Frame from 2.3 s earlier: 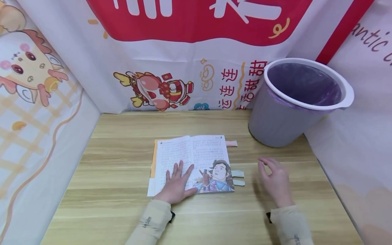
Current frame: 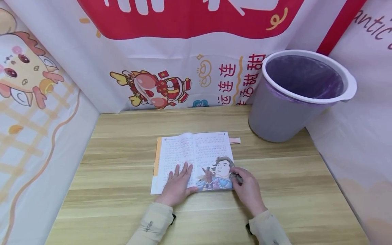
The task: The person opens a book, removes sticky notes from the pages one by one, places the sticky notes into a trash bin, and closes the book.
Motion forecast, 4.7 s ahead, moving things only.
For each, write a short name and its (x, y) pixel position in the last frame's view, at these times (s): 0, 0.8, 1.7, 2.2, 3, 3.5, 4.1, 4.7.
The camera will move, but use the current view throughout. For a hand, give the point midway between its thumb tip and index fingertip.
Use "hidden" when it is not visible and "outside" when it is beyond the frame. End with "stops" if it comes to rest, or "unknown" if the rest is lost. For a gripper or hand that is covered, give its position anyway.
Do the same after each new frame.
left hand: (192, 175) (189, 174) (171, 174) (169, 175) (159, 164) (169, 160) (177, 165) (191, 167)
right hand: (229, 173) (233, 166) (211, 163) (191, 174) (178, 183) (179, 184) (188, 176) (214, 162)

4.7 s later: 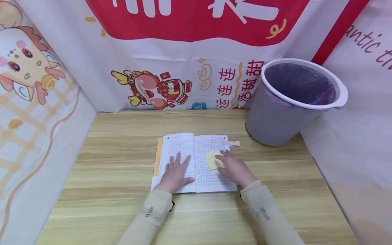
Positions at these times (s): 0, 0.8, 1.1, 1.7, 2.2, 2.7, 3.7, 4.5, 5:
yellow square sticky note: (216, 161) (215, 160) (215, 160) (215, 160) (215, 157) (215, 154) (216, 151) (219, 146) (224, 143)
left hand: (189, 167) (198, 177) (198, 177) unknown
right hand: (213, 163) (211, 166) (211, 166) (213, 164) (214, 161) (217, 157) (220, 152) (224, 145) (229, 142)

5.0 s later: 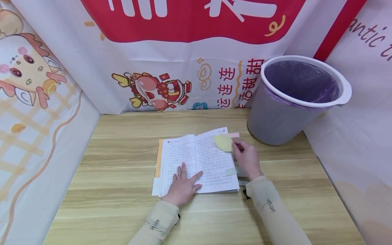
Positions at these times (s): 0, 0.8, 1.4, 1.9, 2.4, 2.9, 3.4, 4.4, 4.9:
yellow square sticky note: (224, 143) (239, 135) (277, 117) (319, 84) (308, 76) hidden hidden hidden hidden
right hand: (229, 143) (245, 138) (287, 123) (330, 87) (319, 75) (301, 82) (302, 82) (284, 122) (256, 155)

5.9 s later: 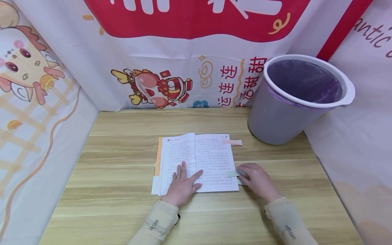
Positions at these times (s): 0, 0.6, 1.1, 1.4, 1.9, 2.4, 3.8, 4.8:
pale green sticky tab: (235, 174) (234, 173) (234, 173) (234, 173) (233, 172) (234, 171) (246, 163) (317, 102)
right hand: (235, 172) (233, 173) (233, 173) (233, 173) (233, 172) (233, 171) (248, 166) (322, 107)

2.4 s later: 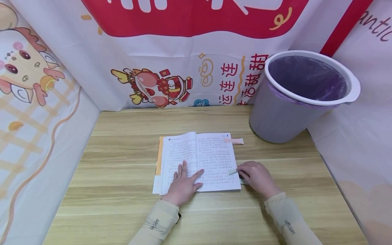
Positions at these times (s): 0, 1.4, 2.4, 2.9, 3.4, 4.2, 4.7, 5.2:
pale green sticky tab: (235, 171) (247, 163) (320, 101) (317, 72) (298, 93) hidden hidden hidden
right hand: (234, 171) (249, 165) (325, 105) (322, 78) (305, 84) (296, 94) (257, 130) (235, 141)

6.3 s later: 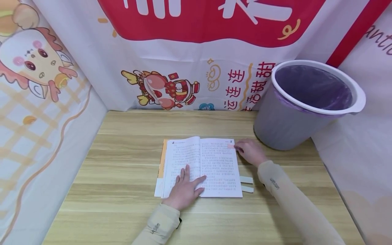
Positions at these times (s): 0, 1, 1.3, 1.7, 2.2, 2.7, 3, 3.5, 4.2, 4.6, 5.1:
pink sticky tab: (233, 146) (234, 146) (239, 140) (250, 132) (280, 110) (306, 91) (309, 88) (301, 93) hidden hidden hidden
right hand: (232, 148) (234, 145) (239, 141) (252, 133) (285, 110) (311, 90) (313, 89) (311, 89) (318, 78) (309, 112) (268, 161)

